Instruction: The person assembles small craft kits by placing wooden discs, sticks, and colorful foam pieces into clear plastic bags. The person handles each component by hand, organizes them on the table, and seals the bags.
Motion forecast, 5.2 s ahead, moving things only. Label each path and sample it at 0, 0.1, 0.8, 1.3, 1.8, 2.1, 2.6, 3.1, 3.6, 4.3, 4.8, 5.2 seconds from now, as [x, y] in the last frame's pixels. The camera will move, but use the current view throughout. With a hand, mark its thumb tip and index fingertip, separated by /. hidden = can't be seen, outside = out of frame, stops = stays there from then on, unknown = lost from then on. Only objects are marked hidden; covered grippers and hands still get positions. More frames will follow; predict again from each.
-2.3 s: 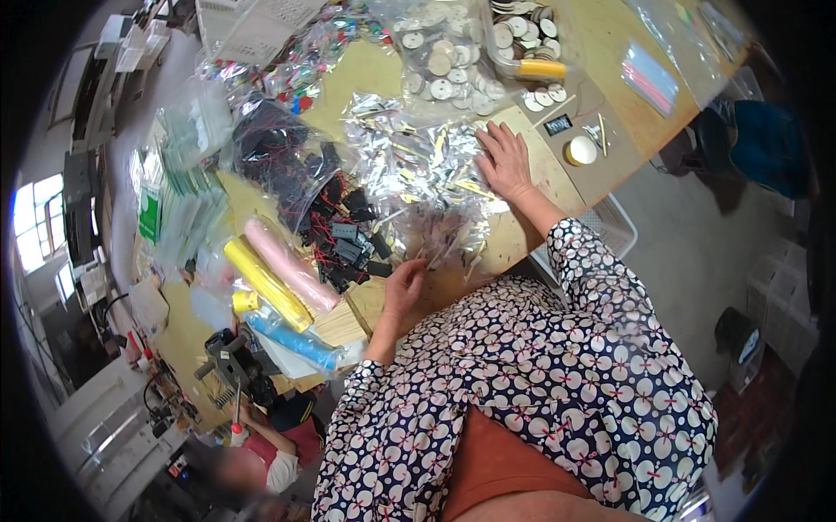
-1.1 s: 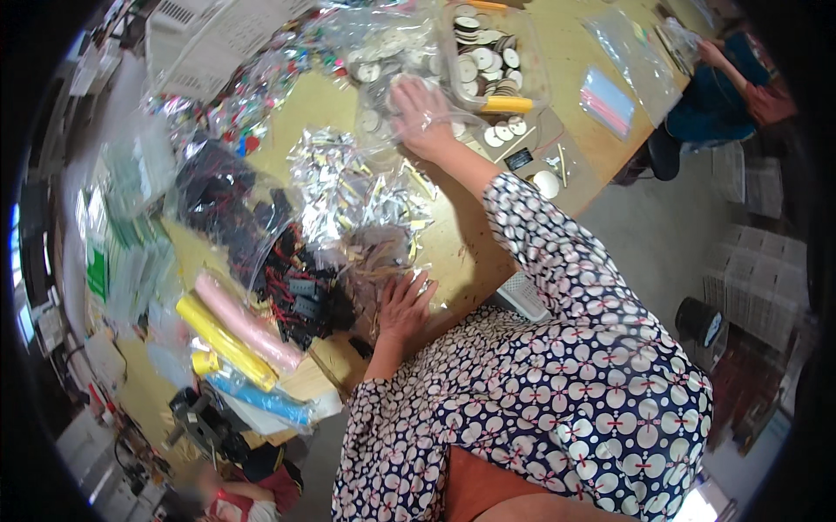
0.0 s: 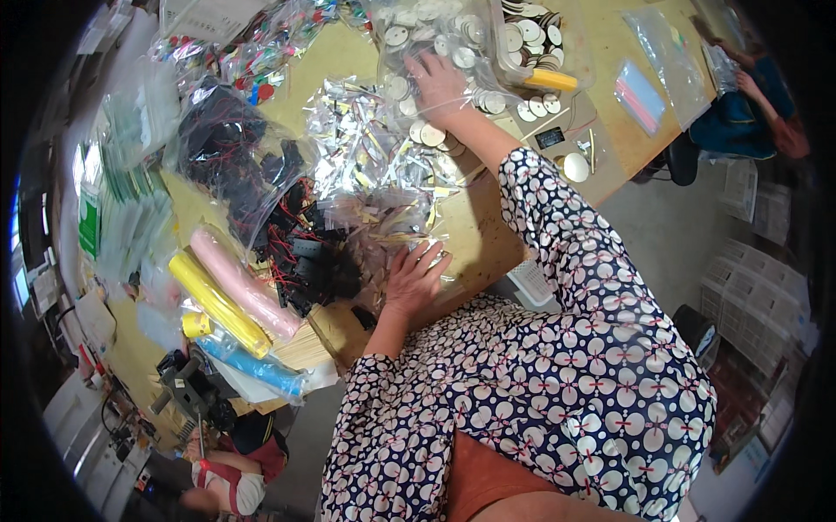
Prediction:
bunch of pale wooden discs: [431, 120] [427, 122] [435, 122] [435, 127] [428, 131] [426, 153] [421, 165] [419, 170] [441, 168] stops
right hand: [421, 89]/[408, 58] [419, 83]/[400, 55] [420, 78]/[423, 51] [436, 63]/[455, 43] [433, 95]/[440, 85] [444, 145]/[438, 128] [450, 170]/[446, 154] [442, 160]/[432, 152] [401, 117]/[404, 100] [523, 71]/[533, 38] [507, 53]/[512, 15] [511, 56]/[504, 19]

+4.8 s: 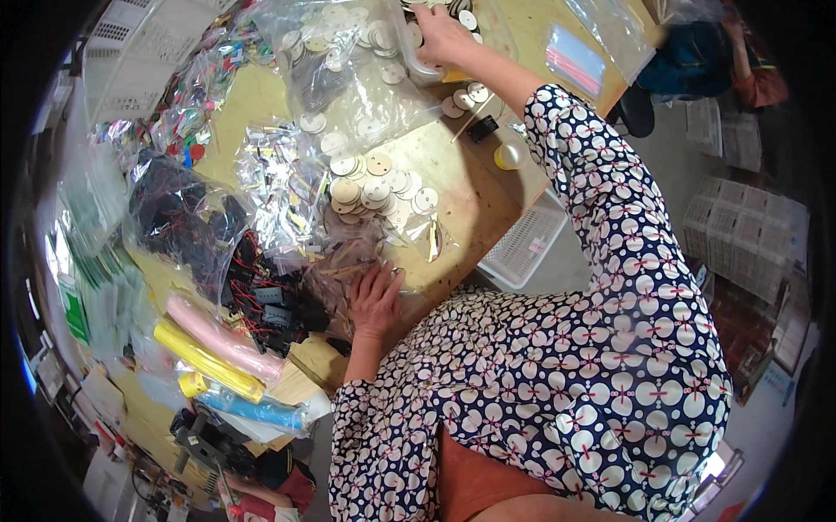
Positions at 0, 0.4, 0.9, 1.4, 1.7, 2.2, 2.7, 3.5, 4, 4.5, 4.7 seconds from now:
brown cardboard sheet with sample kit parts: [509, 141] [509, 141] [509, 141] [509, 141] [509, 141] [500, 138] [490, 131] [495, 131] [499, 127] [526, 113] [524, 97]
left hand: [394, 294]/[402, 272] [393, 294]/[402, 272] [393, 291]/[401, 272] [391, 288]/[398, 270] [385, 284]/[392, 266] [381, 281]/[387, 264] [382, 281]/[388, 262] [388, 284]/[395, 265] stops
right hand: [419, 53]/[416, 12] [425, 54]/[411, 18] [418, 49]/[407, 22] [493, 136]/[495, 123] [537, 176]/[534, 182] [495, 174]/[519, 163] [511, 174]/[517, 176] [516, 169]/[518, 174] [526, 170]/[525, 166] [547, 158]/[547, 154] [547, 141]/[546, 136]

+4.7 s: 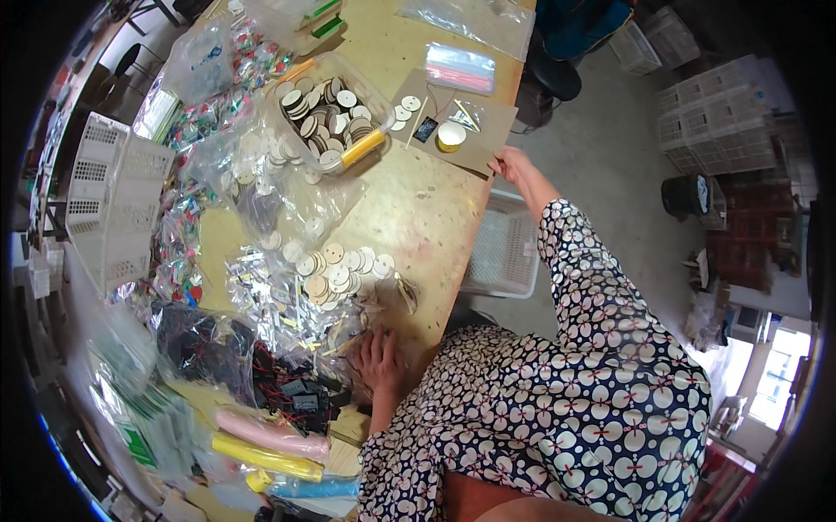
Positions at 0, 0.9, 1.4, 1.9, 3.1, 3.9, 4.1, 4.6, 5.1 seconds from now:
brown cardboard sheet with sample kit parts: [451, 121] [449, 86] stops
handful of dark-edged wooden discs: hidden hidden hidden [321, 127] [329, 126] [395, 208] stops
right hand: [492, 150]/[490, 146] [499, 100]/[500, 95] [324, 147]/[315, 112] [329, 154]/[317, 122] [321, 130]/[324, 113] [403, 222]/[399, 188] [406, 208]/[405, 174] [326, 134]/[314, 82] [317, 127]/[294, 96]

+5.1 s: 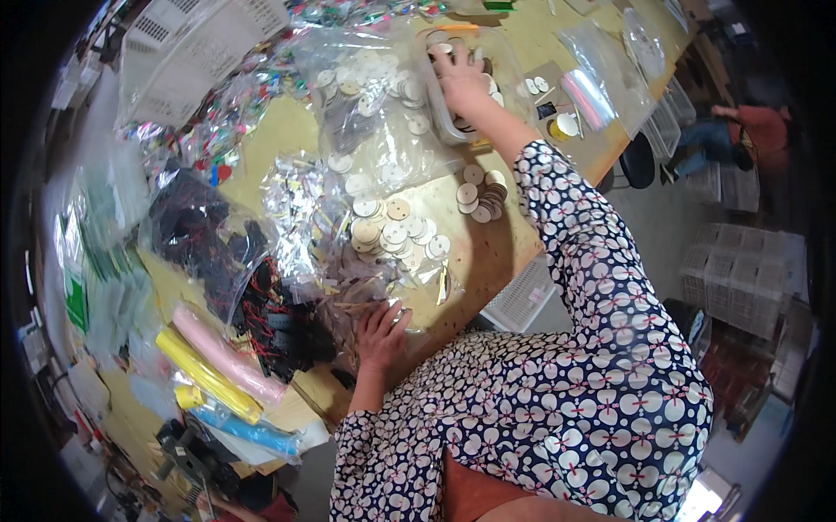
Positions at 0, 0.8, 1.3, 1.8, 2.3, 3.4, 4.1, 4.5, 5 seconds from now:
handful of dark-edged wooden discs: [451, 63] [447, 56] [446, 59] [514, 66] [519, 176] [516, 189] stops
handful of dark-edged wooden discs: hidden hidden hidden hidden hidden [467, 96] [464, 101] [459, 99] [523, 125]
right hand: [436, 90]/[432, 51] [426, 80]/[430, 48] [428, 76]/[427, 53] [491, 71]/[502, 49] [501, 192]/[508, 168] [471, 129]/[461, 96] [464, 121]/[456, 88] [452, 110]/[454, 86] [503, 148]/[512, 116]

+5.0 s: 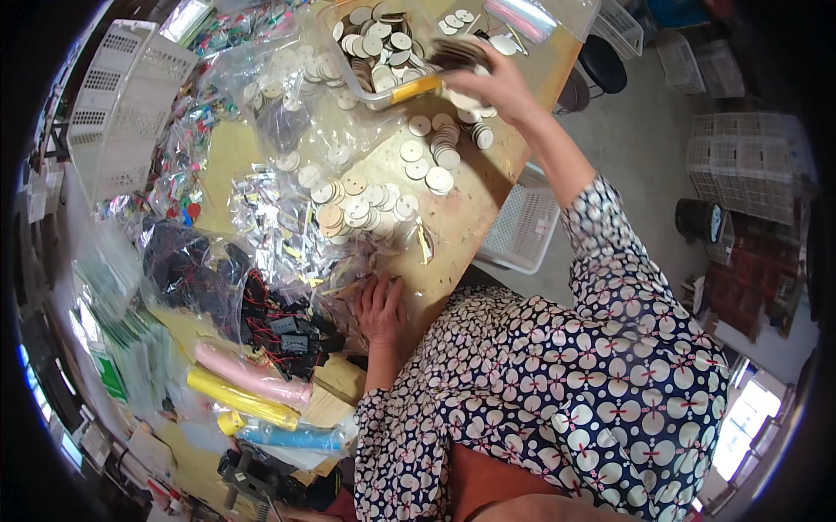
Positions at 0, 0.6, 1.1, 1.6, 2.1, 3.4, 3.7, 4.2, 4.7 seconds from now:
handful of dark-edged wooden discs: [458, 56] [438, 120] [433, 130] [433, 130] [433, 130] hidden hidden hidden hidden
handful of dark-edged wooden discs: hidden hidden hidden hidden hidden [381, 53] [385, 41] [470, 122] [468, 115]
right hand: [445, 87]/[447, 50] [440, 142]/[433, 110] [461, 237]/[455, 206] [463, 223]/[456, 204] [452, 219]/[444, 193] [368, 76]/[362, 51] [379, 53]/[378, 30] [468, 127]/[468, 100] [465, 134]/[477, 99]

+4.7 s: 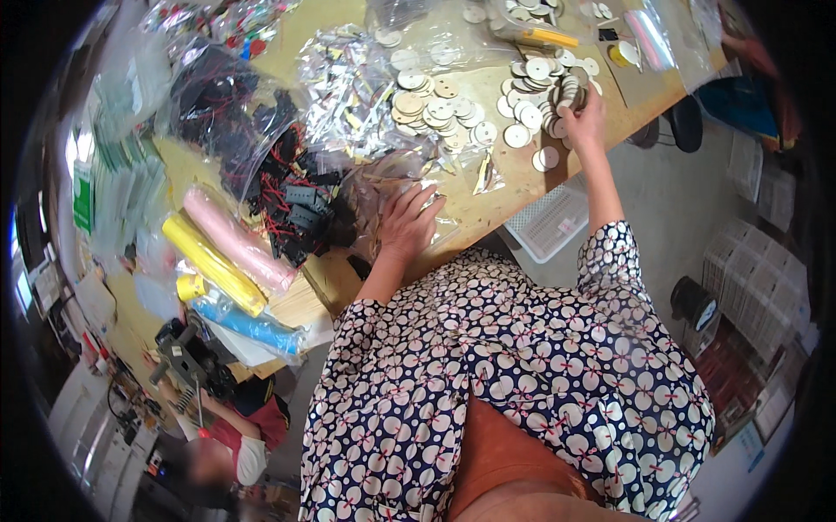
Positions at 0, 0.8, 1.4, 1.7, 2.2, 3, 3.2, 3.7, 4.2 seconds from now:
pink foam roll in plastic wrap: [236, 241] [236, 241] [236, 241] [236, 241] [236, 241] [234, 234] [228, 253] [242, 257] [224, 267]
bunch of pale wooden discs: [436, 108] [458, 112] [464, 109] [457, 121] stops
handful of dark-edged wooden discs: [570, 91] [538, 85] stops
bunch of small clear packets of parts: [392, 183] [392, 183] [404, 181] [414, 164] [417, 160] [406, 201] stops
left hand: [430, 217]/[443, 201] [430, 215]/[442, 201] [439, 206]/[450, 188] [452, 179]/[461, 165] [455, 161]/[454, 155] [273, 239]/[237, 247] [264, 266]/[231, 268] [296, 255]/[286, 233] [278, 255]/[275, 239]
right hand: [562, 106]/[589, 83] [433, 118]/[432, 100] [473, 169]/[469, 139] [472, 176]/[473, 146] [474, 166]/[472, 138] [479, 158]/[476, 133] [483, 157]/[479, 132] [457, 201]/[444, 183] [467, 225]/[457, 217]

